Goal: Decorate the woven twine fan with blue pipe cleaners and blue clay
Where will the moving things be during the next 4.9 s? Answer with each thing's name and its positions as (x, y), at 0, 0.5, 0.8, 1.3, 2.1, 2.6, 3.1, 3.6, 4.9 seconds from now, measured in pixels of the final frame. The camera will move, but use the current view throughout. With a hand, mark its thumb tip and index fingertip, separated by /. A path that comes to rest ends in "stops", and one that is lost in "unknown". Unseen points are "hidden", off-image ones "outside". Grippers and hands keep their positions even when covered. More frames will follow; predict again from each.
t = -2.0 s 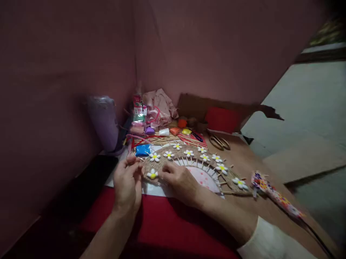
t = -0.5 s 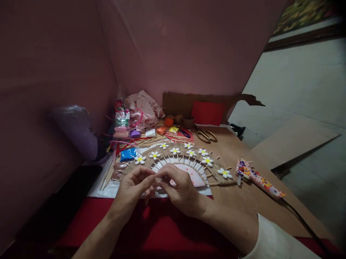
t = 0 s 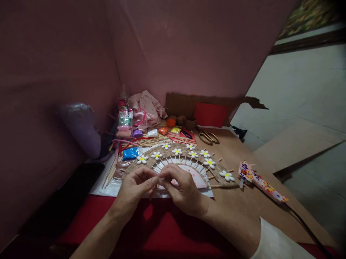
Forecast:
small white clay petal: (159, 179) (158, 182) (156, 185) (158, 171) (157, 179) stops
left hand: (158, 177)/(157, 179) (158, 179)/(154, 179) (153, 174)/(151, 171) (154, 173)/(152, 174) (157, 174)/(158, 182) (153, 171)/(159, 177) (152, 170)/(156, 174) (156, 175)/(158, 180) (156, 175)/(158, 177)
right hand: (162, 181)/(160, 181) (160, 183)/(157, 183) (158, 184)/(160, 185) (161, 172)/(158, 169) (158, 182)/(159, 182) (161, 177)/(161, 177) (162, 179)/(158, 175) (161, 179)/(159, 179) (158, 180)/(157, 176)

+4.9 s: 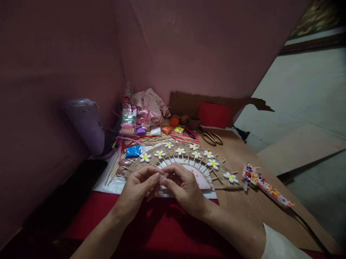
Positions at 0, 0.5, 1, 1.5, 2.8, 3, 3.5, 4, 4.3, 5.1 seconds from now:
small white clay petal: (162, 176) (163, 175) (165, 174) (163, 174) (170, 169) (170, 170) (172, 171) (170, 171) (171, 170) (164, 176)
left hand: (161, 174)/(162, 176) (158, 169)/(156, 171) (161, 172)/(159, 177) (165, 180)/(166, 172) (159, 169)/(159, 171) (158, 170)/(159, 173) (158, 171)/(156, 172) (155, 168)/(159, 172) (160, 173)/(158, 172) (163, 174)/(161, 182)
right hand: (162, 179)/(161, 175) (168, 171)/(170, 176) (163, 177)/(165, 174) (163, 175)/(167, 178) (167, 170)/(164, 168) (168, 168)/(165, 169) (172, 165)/(166, 173) (172, 165)/(168, 170) (169, 169)/(168, 169) (163, 177)/(167, 175)

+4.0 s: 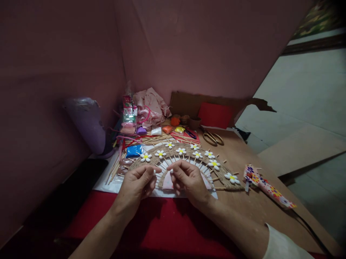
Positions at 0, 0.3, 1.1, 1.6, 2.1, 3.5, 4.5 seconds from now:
small white clay petal: (171, 170) (172, 170) (165, 176) (164, 176) (162, 173) (164, 177) (161, 177)
left hand: (156, 168)/(160, 172) (161, 173)/(159, 172) (164, 174)/(162, 182) (160, 171)/(162, 179) (161, 172)/(159, 182) (162, 172)/(157, 186) (161, 170)/(157, 184)
right hand: (173, 165)/(169, 170) (170, 169)/(169, 169) (164, 177)/(168, 175) (167, 175)/(166, 178) (170, 173)/(165, 168) (166, 178)/(162, 176) (167, 178)/(164, 179)

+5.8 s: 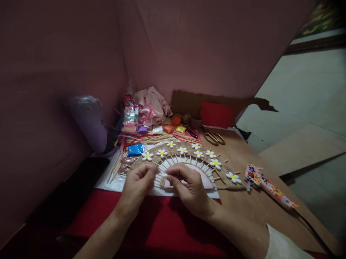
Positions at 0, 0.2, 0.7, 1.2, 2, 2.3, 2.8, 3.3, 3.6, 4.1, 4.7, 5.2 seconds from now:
small white clay petal: (164, 176) (159, 176) (147, 177) (147, 178) (147, 179) (147, 179) (147, 179) (147, 179) hidden hidden hidden hidden
left hand: (157, 165)/(157, 174) (132, 156)/(133, 161) (129, 158)/(130, 161) (130, 158)/(130, 162) (131, 159)/(130, 164) (132, 158)/(131, 163) (129, 157)/(132, 162) (134, 161)/(137, 162) (146, 182)/(151, 182) (143, 178)/(149, 180) (143, 177)/(150, 181) (144, 177)/(151, 179)
right hand: (169, 176)/(166, 176) (163, 176)/(162, 178) (151, 179)/(150, 181) (149, 180)/(149, 182) (159, 185)/(144, 182) (154, 185)/(144, 183) (153, 185)/(150, 186) (158, 185)/(153, 187) (160, 178)/(155, 180) stops

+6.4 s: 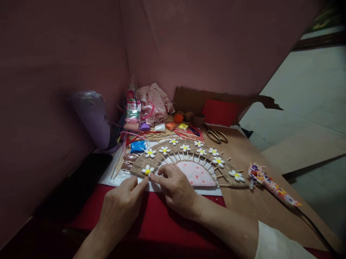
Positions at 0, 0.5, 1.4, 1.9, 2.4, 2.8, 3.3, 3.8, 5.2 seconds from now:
left hand: (141, 187)/(147, 180) (141, 187)/(147, 183) (141, 188)/(148, 180) (141, 187)/(148, 181) (140, 187)/(148, 178) (139, 187)/(148, 176) (133, 181)/(139, 174) (142, 159)/(143, 156) (139, 165)/(142, 158)
right hand: (160, 183)/(149, 178) (159, 179)/(152, 177) (164, 175)/(156, 172) (163, 176)/(155, 173) (168, 182)/(156, 172) (168, 184)/(155, 173) (168, 181)/(156, 171) (179, 169)/(171, 164) (160, 210)/(155, 216)

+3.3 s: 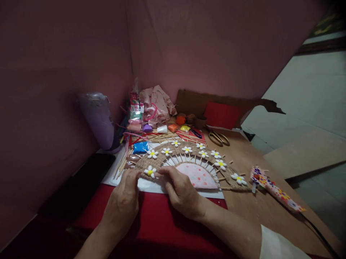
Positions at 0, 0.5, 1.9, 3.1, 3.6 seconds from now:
left hand: (137, 181)/(143, 174) (146, 159)/(147, 157) (143, 166)/(146, 159) (146, 178)/(149, 177) (148, 177)/(151, 179)
right hand: (171, 182)/(160, 172) (182, 170)/(174, 165) (163, 211)/(158, 216) (174, 181)/(165, 187) (176, 181)/(165, 186)

